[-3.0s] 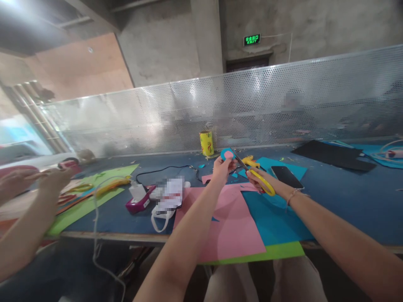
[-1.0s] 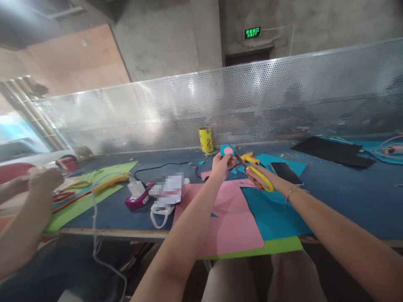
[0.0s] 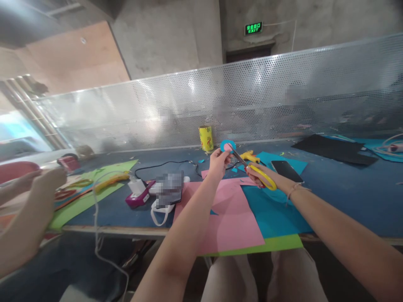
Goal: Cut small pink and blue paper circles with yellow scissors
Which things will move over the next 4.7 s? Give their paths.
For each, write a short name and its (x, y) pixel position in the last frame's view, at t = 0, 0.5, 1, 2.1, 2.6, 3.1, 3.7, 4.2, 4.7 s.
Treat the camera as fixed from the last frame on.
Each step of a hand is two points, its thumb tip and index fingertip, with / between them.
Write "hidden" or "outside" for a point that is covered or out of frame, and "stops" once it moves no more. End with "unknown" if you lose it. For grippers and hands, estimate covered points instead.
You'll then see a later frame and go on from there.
yellow and red handled scissors: (254, 171) (254, 171) (253, 172) (254, 172) (254, 172) (254, 172) (255, 171) (248, 184) (248, 184)
small blue and pink paper circle: (228, 147) (227, 147) (227, 147) (227, 148) (228, 148) (228, 147) (220, 146) (243, 165) (246, 172)
left hand: (232, 149)/(227, 152) (231, 150)/(224, 152) (230, 152)/(227, 151) (229, 152)/(227, 153) (229, 152)/(228, 153) (230, 151)/(229, 151) (224, 149)/(221, 149) (244, 167)/(239, 171) (210, 162)/(205, 157)
right hand: (241, 168)/(250, 174) (241, 168)/(250, 174) (241, 168)/(250, 176) (242, 169)/(251, 175) (243, 168)/(251, 176) (242, 169)/(250, 175) (243, 168)/(252, 169) (242, 172)/(244, 167) (245, 170)/(247, 171)

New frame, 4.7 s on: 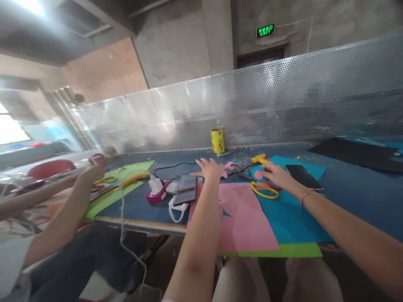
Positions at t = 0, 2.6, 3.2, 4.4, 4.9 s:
yellow and red handled scissors: (261, 187) (268, 177) (263, 185) stops
small blue and pink paper circle: (258, 174) (236, 155) stops
left hand: (223, 164)/(217, 159) (238, 155)/(235, 155) stops
right hand: (258, 172)/(260, 174) (255, 175)/(260, 173) (283, 172)/(291, 168) (285, 172)/(292, 170) (265, 179)/(269, 177)

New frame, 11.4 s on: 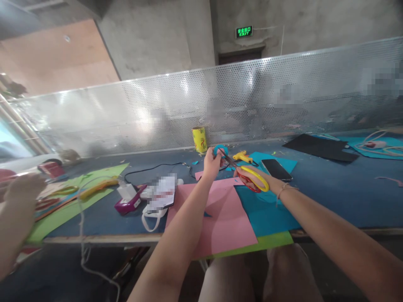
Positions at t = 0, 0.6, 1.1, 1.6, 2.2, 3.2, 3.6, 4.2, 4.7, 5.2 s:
yellow and red handled scissors: (248, 174) (247, 172) (250, 163) (253, 163) (253, 164) (251, 165) (250, 168) (248, 173) stops
small blue and pink paper circle: (220, 151) (219, 149) (236, 160) (239, 158) (239, 158) (226, 153) (220, 150) stops
left hand: (221, 152)/(219, 153) (221, 147)/(218, 150) (242, 159)/(233, 163) (242, 163)/(235, 165) (239, 163)/(233, 165) (230, 155)/(226, 157) (224, 152)/(220, 154) (227, 152)/(224, 156) stops
right hand: (232, 168)/(235, 177) (232, 169)/(237, 172) (240, 163)/(245, 158) (242, 163)/(246, 158) (241, 162)/(247, 157) (237, 162)/(244, 162) unknown

